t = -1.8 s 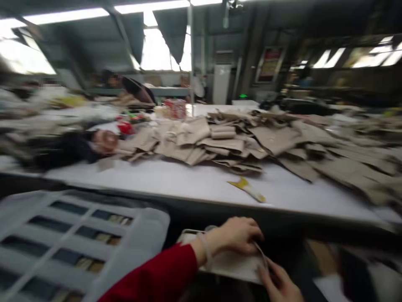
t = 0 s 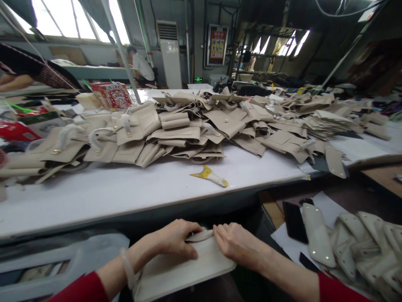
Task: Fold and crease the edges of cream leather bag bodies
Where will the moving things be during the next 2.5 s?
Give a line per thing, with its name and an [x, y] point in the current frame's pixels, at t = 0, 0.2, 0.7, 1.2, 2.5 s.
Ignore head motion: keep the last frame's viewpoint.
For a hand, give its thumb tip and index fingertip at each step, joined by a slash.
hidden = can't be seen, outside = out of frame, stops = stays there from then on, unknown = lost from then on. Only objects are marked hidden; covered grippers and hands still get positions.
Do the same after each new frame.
cream leather bag body: [185, 268] [185, 267] [188, 265] [194, 266] [198, 257]
left hand: [194, 259]/[203, 237] [194, 259]/[202, 241] [207, 249]/[226, 232] [221, 236]/[231, 241] [221, 235]/[231, 242]
right hand: [224, 235]/[215, 235] [219, 227]/[219, 234] [229, 247]/[229, 240] [231, 245]/[223, 253] [230, 245]/[228, 260]

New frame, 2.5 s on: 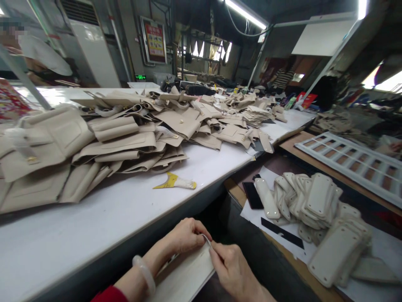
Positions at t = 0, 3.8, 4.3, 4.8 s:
cream leather bag body: [182, 279] outside outside [170, 300]
right hand: [211, 247]/[213, 262] [123, 299]/[124, 292] outside [168, 276]/[157, 271]

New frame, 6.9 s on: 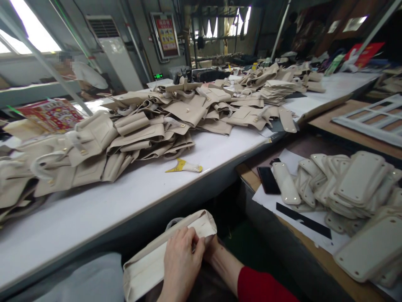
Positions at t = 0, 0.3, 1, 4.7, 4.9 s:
cream leather bag body: [165, 256] [164, 256] [167, 253] [183, 238] [183, 232]
left hand: [200, 239]/[197, 248] [198, 239]/[197, 248] [191, 250]/[191, 255] [221, 212]/[209, 233] [219, 223]/[209, 228]

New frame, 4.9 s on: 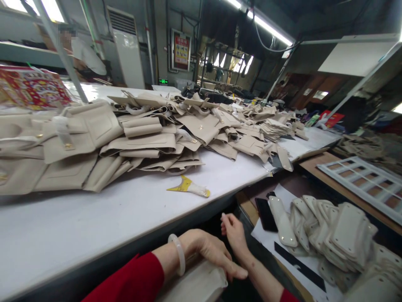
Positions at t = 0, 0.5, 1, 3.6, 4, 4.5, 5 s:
cream leather bag body: [193, 285] [187, 300] [192, 301] outside outside [195, 298] [197, 299]
yellow notched scraper tool: [190, 187] [198, 193] outside [212, 246] [235, 252] [225, 247] [225, 249]
left hand: [245, 279]/[226, 282] [220, 294]/[232, 280] [230, 299]/[236, 273] [218, 259]/[212, 278] [214, 263]/[207, 239] [214, 261]/[206, 228] [217, 257]/[217, 252]
right hand: [221, 211]/[215, 224] [207, 199]/[202, 196] outside [210, 253]/[210, 256] [238, 250]/[238, 252] [215, 243]/[224, 235] [213, 245]/[223, 237]

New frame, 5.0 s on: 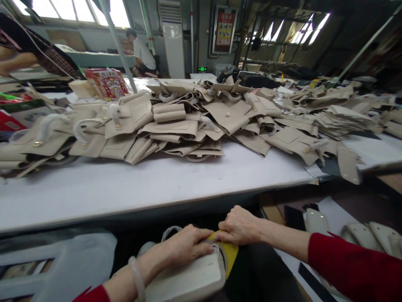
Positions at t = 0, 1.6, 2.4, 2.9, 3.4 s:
yellow notched scraper tool: [229, 245] [177, 259] [121, 257] [118, 258] [122, 261]
right hand: [214, 237]/[229, 233] [166, 240]/[180, 246] [89, 267]/[119, 249] [85, 287]/[115, 257] [86, 285]/[118, 259]

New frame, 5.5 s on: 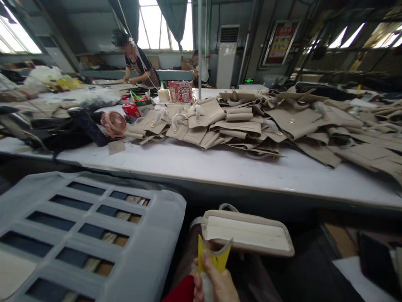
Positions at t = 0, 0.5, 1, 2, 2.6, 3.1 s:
cream leather bag body: [246, 233] [246, 233] [246, 233] [257, 231] [263, 233] [246, 230]
yellow notched scraper tool: [212, 264] [212, 258] [214, 257] [227, 254] [237, 245] [298, 173]
right hand: [206, 252]/[193, 264] [208, 241]/[196, 257] [209, 235]/[200, 269] [224, 235]/[213, 267] [245, 243]/[235, 264] [303, 180]/[303, 178]

